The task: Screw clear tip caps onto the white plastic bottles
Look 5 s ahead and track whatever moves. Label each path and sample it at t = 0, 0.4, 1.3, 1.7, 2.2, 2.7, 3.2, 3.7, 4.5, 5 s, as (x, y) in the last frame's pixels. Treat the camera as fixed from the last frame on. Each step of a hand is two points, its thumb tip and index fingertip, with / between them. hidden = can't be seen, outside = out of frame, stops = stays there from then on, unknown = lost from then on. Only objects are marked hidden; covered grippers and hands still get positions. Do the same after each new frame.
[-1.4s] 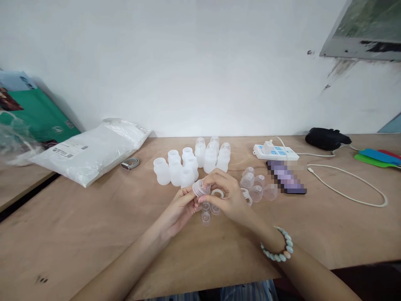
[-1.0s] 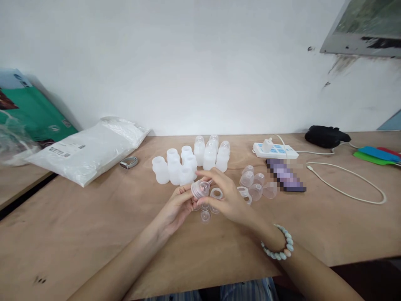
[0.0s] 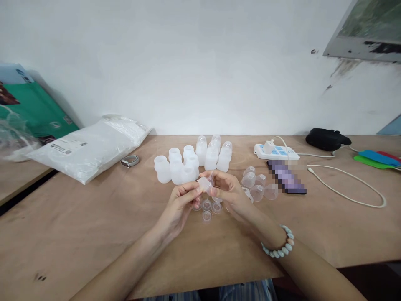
white plastic bottle: (224, 161) (224, 161) (224, 161) (224, 162) (198, 187) (199, 210) (186, 216) (198, 200) (197, 208) (199, 204)
translucent screw ring: (204, 184) (229, 174) (231, 190) stops
translucent screw ring: (226, 150) (226, 150) (226, 150) (228, 152) (211, 179) (211, 199) (198, 194) (206, 192) (212, 203) (214, 197)
clear nozzle tip: (206, 186) (202, 199) (196, 203) hidden hidden hidden hidden hidden hidden hidden
clear nozzle tip: hidden hidden hidden hidden (219, 176) (220, 192) (205, 183) (211, 186) (217, 205) (218, 196)
clear dome cap: (227, 145) (227, 145) (227, 145) (230, 148) (218, 175) (223, 192) (262, 147) hidden hidden hidden
left hand: (206, 188)/(203, 197) (202, 197)/(200, 203) (196, 204)/(195, 217) (192, 200)/(196, 207) (208, 197)/(202, 175) (204, 223)/(210, 213) (208, 221)/(201, 198) (210, 208)/(205, 197) (203, 218)/(208, 211) (203, 212)/(202, 202)
right hand: (211, 185)/(205, 176) (229, 178)/(228, 169) (234, 166)/(231, 164) (231, 154)/(227, 143) (206, 176)/(219, 171) (207, 187)/(216, 194) (255, 147)/(261, 146) (241, 154)/(240, 156) (205, 215)/(194, 199) (203, 213)/(198, 178)

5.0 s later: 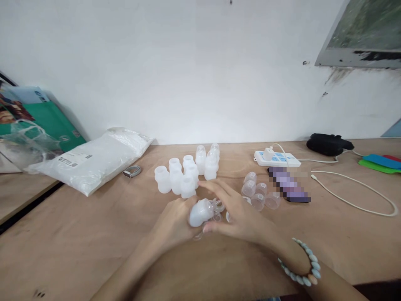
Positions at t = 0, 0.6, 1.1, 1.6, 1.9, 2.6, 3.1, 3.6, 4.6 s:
white plastic bottle: (199, 215) (199, 217) (206, 187) (208, 181) (209, 177) (205, 178) stops
translucent screw ring: (211, 209) (213, 211) (234, 174) (238, 170) (233, 172) (214, 189) (213, 190) (214, 190) (230, 175)
clear nozzle tip: (217, 207) (219, 210) (242, 176) (245, 171) (240, 172) (219, 187) (219, 189) (220, 188) (207, 189)
left hand: (202, 223)/(202, 213) (206, 225)/(205, 219) (217, 187)/(214, 179) (212, 182)/(207, 171) (216, 176)/(217, 167) (219, 193)/(216, 196) (217, 193)/(212, 198) (219, 190)/(216, 197) (203, 189)/(204, 191)
right hand: (201, 225)/(197, 189) (210, 220)/(202, 216) (232, 181)/(236, 168) (236, 175)/(238, 164) (231, 178)/(231, 165) (216, 196)/(218, 190) (215, 199)/(218, 196) (216, 196)/(213, 184) (232, 178)/(230, 168)

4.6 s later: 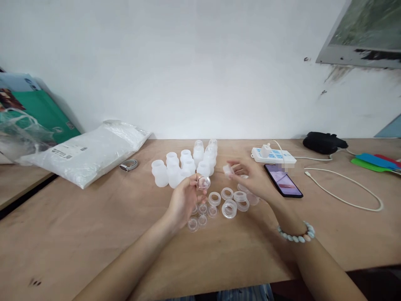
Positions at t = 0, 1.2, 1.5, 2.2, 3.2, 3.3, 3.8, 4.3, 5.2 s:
white plastic bottle: (209, 161) (209, 161) (207, 163) (195, 167) (210, 191) (212, 190) (188, 218) (204, 200) (199, 213)
translucent screw ring: (227, 170) (227, 194) stops
translucent screw ring: (211, 154) (211, 154) (209, 154) (221, 151) (227, 178) (227, 177) (202, 190) (213, 191) (210, 192)
clear nozzle tip: (204, 183) (187, 214) stops
clear nozzle tip: hidden hidden hidden (234, 146) (241, 171) (240, 171) (211, 181) (220, 184) (218, 186)
clear dome cap: (212, 149) (212, 149) (211, 149) (235, 144) (238, 170) (239, 169) (268, 173) hidden hidden
left hand: (200, 183)/(200, 185) (183, 207)/(189, 212) (183, 206)/(188, 210) (207, 182)/(200, 155) (223, 206)/(225, 189) (226, 212)/(230, 191) (216, 221)/(215, 202) (220, 210)/(215, 194) (220, 221)/(215, 202)
right hand: (229, 173)/(227, 163) (223, 173)/(222, 170) (214, 153)/(209, 144) (240, 147)/(237, 137) (226, 166)/(232, 179) (232, 164)/(235, 174) (259, 174)/(265, 174) (220, 191)/(219, 189) (208, 203)/(214, 156)

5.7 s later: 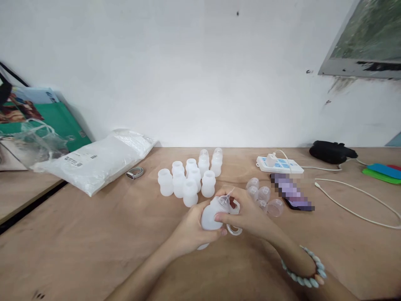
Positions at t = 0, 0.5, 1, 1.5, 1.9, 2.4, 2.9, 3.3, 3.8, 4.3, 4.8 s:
white plastic bottle: (212, 218) (200, 218) (176, 170) (220, 158) (218, 174) stops
translucent screw ring: (221, 206) (234, 190) (233, 187) (235, 184) (236, 183) (236, 182) (223, 191) (220, 197) (227, 193) (240, 192) (242, 197)
clear nozzle tip: (226, 199) (238, 187) (237, 185) (239, 182) (240, 182) (240, 181) (229, 192) (225, 197) (222, 201) (215, 204) (211, 218)
left hand: (229, 234)/(227, 214) (203, 209)/(216, 203) (182, 171)/(174, 155) (227, 158)/(222, 147) (220, 173)/(221, 161) (228, 171)/(226, 173) (226, 193)/(224, 201) (225, 198)/(222, 203) (226, 199)/(221, 204) (211, 200)/(209, 207) (201, 213)/(204, 224)
right hand: (212, 220)/(215, 204) (232, 197)/(227, 184) (230, 194)/(228, 183) (232, 191)/(230, 181) (233, 192)/(231, 180) (232, 190)/(232, 177) (222, 199)/(226, 194) (217, 208)/(220, 188) (225, 203)/(222, 187) (240, 197)/(235, 188) (244, 206)/(238, 197)

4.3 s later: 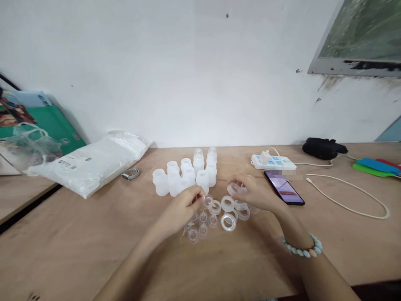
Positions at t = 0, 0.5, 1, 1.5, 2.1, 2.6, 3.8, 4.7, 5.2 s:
white plastic bottle: (199, 163) (199, 163) (199, 163) (199, 163) (199, 163) (195, 163) (206, 226) (202, 210) (200, 226)
translucent screw ring: (234, 189) (236, 194) (238, 196) (227, 186) stops
translucent screw ring: (199, 157) (199, 157) (199, 157) (199, 157) (199, 157) (197, 156) (218, 217) (210, 194) (212, 201)
clear nozzle tip: (208, 201) (204, 215) (207, 237) stops
clear nozzle tip: hidden hidden hidden hidden hidden hidden (224, 213) (215, 184) (218, 192)
clear dome cap: (198, 152) (198, 152) (198, 152) (198, 152) (198, 152) (198, 151) (270, 174) hidden hidden
left hand: (204, 197)/(202, 205) (195, 211)/(198, 221) (197, 214)/(198, 220) (216, 261)/(217, 251) (204, 246)/(205, 259) (216, 231)/(216, 240) (212, 249)/(220, 234) (225, 219)/(220, 197) (215, 237)/(222, 215)
right hand: (233, 194)/(228, 185) (237, 203)/(231, 194) (239, 206)/(233, 197) (230, 193)/(228, 190) (224, 165)/(220, 165) (198, 157)/(195, 153) (270, 159)/(269, 170) (219, 193)/(218, 189) (204, 201)/(214, 200)

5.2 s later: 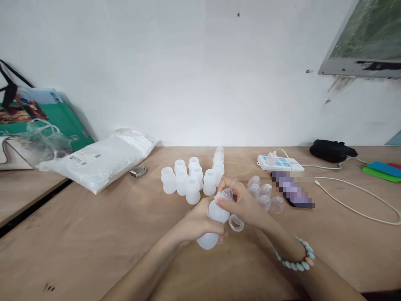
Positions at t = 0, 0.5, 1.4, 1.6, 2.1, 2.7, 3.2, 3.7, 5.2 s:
white plastic bottle: (213, 224) (218, 202) (216, 203) (216, 197) (217, 210) (208, 152) (206, 163) hidden (209, 166)
translucent screw ring: (224, 200) (229, 187) (229, 182) (224, 183) (222, 181) (244, 165) (241, 167) (239, 168) (227, 184)
clear nozzle tip: (229, 191) (235, 180) (235, 175) (228, 179) (226, 174) (247, 165) (244, 168) (242, 169) (226, 192)
left hand: (226, 236)/(232, 215) (232, 214)/(224, 193) (216, 184)/(223, 189) (230, 210)/(214, 189) (220, 195)/(223, 185) (216, 160)/(211, 146) (209, 167)/(211, 156) unknown
right hand: (215, 200)/(225, 199) (221, 183)/(229, 186) (231, 183)/(225, 174) (222, 185)/(220, 178) (226, 183)/(221, 168) (247, 165)/(249, 156) (244, 168)/(245, 159) (241, 169)/(243, 160) (230, 187)/(235, 172)

